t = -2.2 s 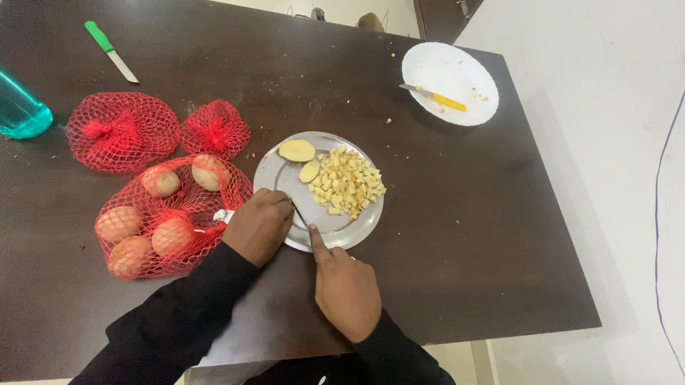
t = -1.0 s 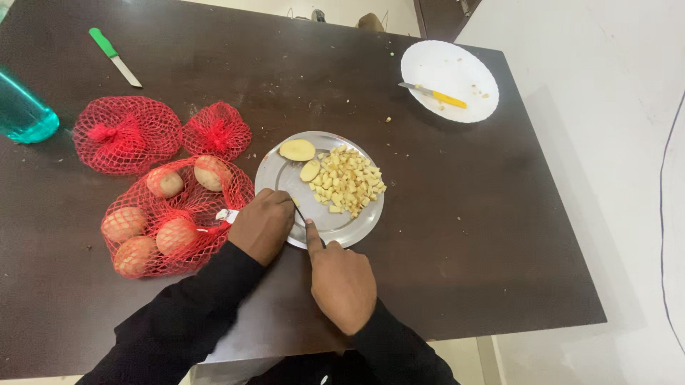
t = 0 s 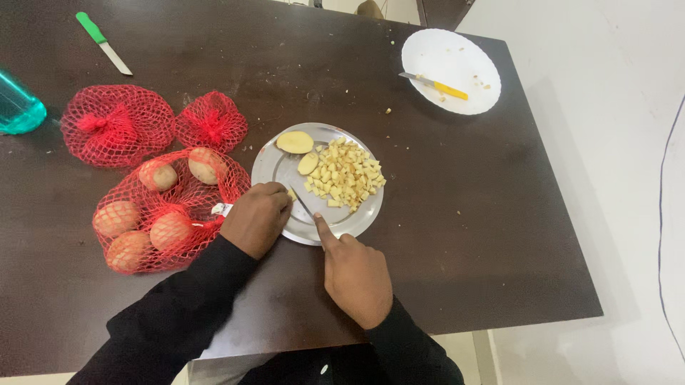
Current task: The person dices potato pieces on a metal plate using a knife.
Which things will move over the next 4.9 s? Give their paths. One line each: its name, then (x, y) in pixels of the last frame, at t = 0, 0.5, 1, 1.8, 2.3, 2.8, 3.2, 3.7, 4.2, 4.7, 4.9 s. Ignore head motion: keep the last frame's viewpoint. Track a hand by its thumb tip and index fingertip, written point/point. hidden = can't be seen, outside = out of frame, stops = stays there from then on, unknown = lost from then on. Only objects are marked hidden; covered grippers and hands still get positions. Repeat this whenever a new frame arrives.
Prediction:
right hand: (328, 251)/(319, 215) (324, 255)/(312, 210) (332, 263)/(318, 220) (331, 243)/(323, 207) (324, 254)/(314, 216) (316, 248)/(309, 207) (326, 261)/(316, 217) (331, 248)/(325, 211) (324, 254)/(315, 215) (318, 250)/(307, 207) (327, 257)/(314, 218)

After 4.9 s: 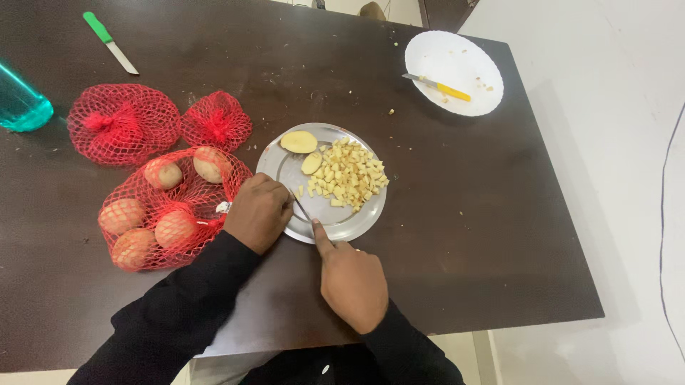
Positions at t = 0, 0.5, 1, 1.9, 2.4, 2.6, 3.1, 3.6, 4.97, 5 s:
knife with red and black handle: (310, 219) (343, 208) (371, 191) (354, 200) (329, 205) (326, 208) (337, 185) (357, 189) (365, 189) (365, 188)
small potato slice: (311, 164) (311, 164) (311, 164) (308, 159) (284, 175) (290, 184) (293, 183) (297, 184) (321, 172) (322, 172)
left hand: (289, 204)/(285, 205) (291, 201)/(287, 199) (309, 186)/(312, 181) (304, 159)/(297, 162) (272, 184)/(271, 180) (276, 198)/(278, 191) (287, 199)/(290, 184) (298, 192)/(289, 184) (316, 183)/(323, 159) (316, 183)/(324, 158)
right hand: (329, 258)/(317, 220) (356, 234)/(348, 206) (382, 213)/(375, 182) (364, 225)/(359, 193) (347, 236)/(333, 209) (346, 235)/(330, 211) (352, 208)/(343, 182) (368, 212)/(361, 184) (377, 198)/(361, 187) (377, 199)/(362, 187)

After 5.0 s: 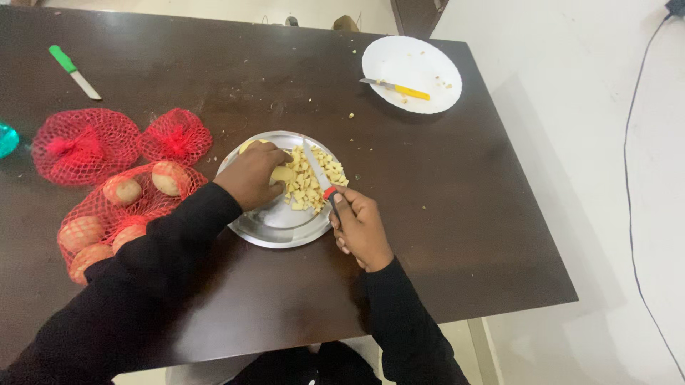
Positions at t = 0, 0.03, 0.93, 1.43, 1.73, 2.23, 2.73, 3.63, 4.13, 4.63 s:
knife with red and black handle: (326, 188) (327, 188) (325, 188) (319, 188) (319, 190) (309, 194) (287, 213) (276, 210) (281, 218) (279, 216)
small potato slice: (281, 174) (282, 175) (255, 195) (260, 195) stops
left hand: (281, 186)/(287, 162) (281, 187)/(288, 162) (261, 204)/(251, 197) (266, 210)/(262, 182) (266, 213)/(266, 182) (264, 215)/(263, 185) (267, 211)/(257, 184) (266, 212)/(254, 191) stops
right hand: (337, 196)/(324, 187) (337, 197)/(325, 187) (330, 197)/(329, 179) (325, 200)/(324, 181) (326, 203)/(326, 182) (316, 209)/(315, 185) (298, 240)/(292, 205) (295, 245)/(285, 207) (297, 258)/(292, 217) (296, 255)/(287, 214)

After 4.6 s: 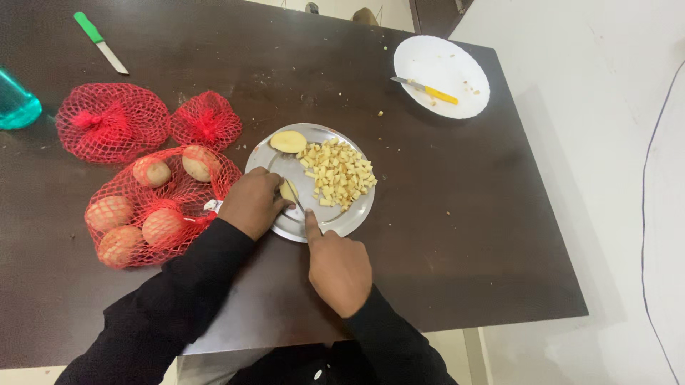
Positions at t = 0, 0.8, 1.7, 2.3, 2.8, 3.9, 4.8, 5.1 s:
knife with red and black handle: (305, 212) (310, 218) (297, 208) (299, 211) (305, 224) (299, 212) (330, 234) (342, 228)
small potato slice: (288, 191) (287, 193) (286, 193) (287, 194) (287, 193) (288, 194) (284, 181) (284, 178)
left hand: (290, 204)/(279, 185) (290, 206)/(279, 186) (287, 207)/(276, 196) (287, 204)/(275, 194) (287, 208)/(272, 195) (288, 208)/(274, 199) (282, 195)/(293, 176) (286, 197)/(283, 189)
right hand: (321, 252)/(313, 210) (318, 247)/(317, 212) (310, 245)/(306, 205) (318, 253)/(310, 210) (326, 264)/(318, 224) (315, 250)/(311, 209) (351, 254)/(336, 227) (360, 252)/(349, 222)

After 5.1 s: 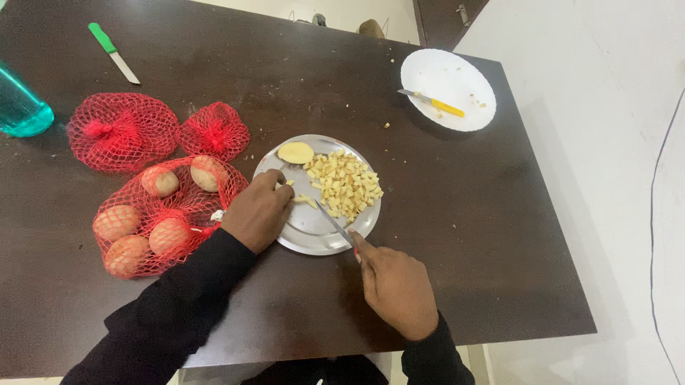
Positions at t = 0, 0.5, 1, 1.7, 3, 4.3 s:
knife with red and black handle: (347, 236) (325, 209) (341, 208) (319, 225) (336, 218) (316, 227)
left hand: (291, 205)/(288, 197) (289, 192)/(280, 184) (287, 191)/(281, 182) (292, 212)/(288, 211) (292, 208)/(292, 200) (292, 206)/(288, 203)
right hand: (365, 260)/(354, 230) (341, 235)/(332, 204) (351, 226)/(348, 202) (332, 257)/(327, 222) (346, 252)/(343, 219) (333, 265)/(325, 230)

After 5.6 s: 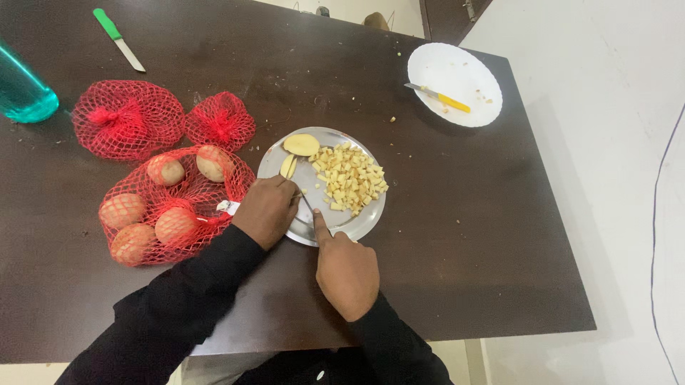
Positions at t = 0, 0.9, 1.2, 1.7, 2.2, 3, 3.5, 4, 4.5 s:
knife with red and black handle: (312, 212) (335, 213) (324, 222) (319, 222) (313, 215) (326, 218) (348, 210) (352, 207) (344, 210)
left hand: (297, 198)/(292, 198) (299, 200)/(297, 195) (299, 200)/(292, 198) (298, 199)/(291, 200) (298, 196)/(290, 197) (297, 199)/(293, 195) (306, 192)/(315, 184) (294, 176)/(290, 168) (290, 196)/(296, 190)
right hand: (326, 249)/(322, 212) (346, 244)/(342, 211) (336, 254)/(331, 218) (330, 257)/(326, 222) (327, 250)/(321, 215) (342, 249)/(336, 220) (356, 227)/(353, 204) (362, 227)/(358, 197) (351, 231)/(347, 201)

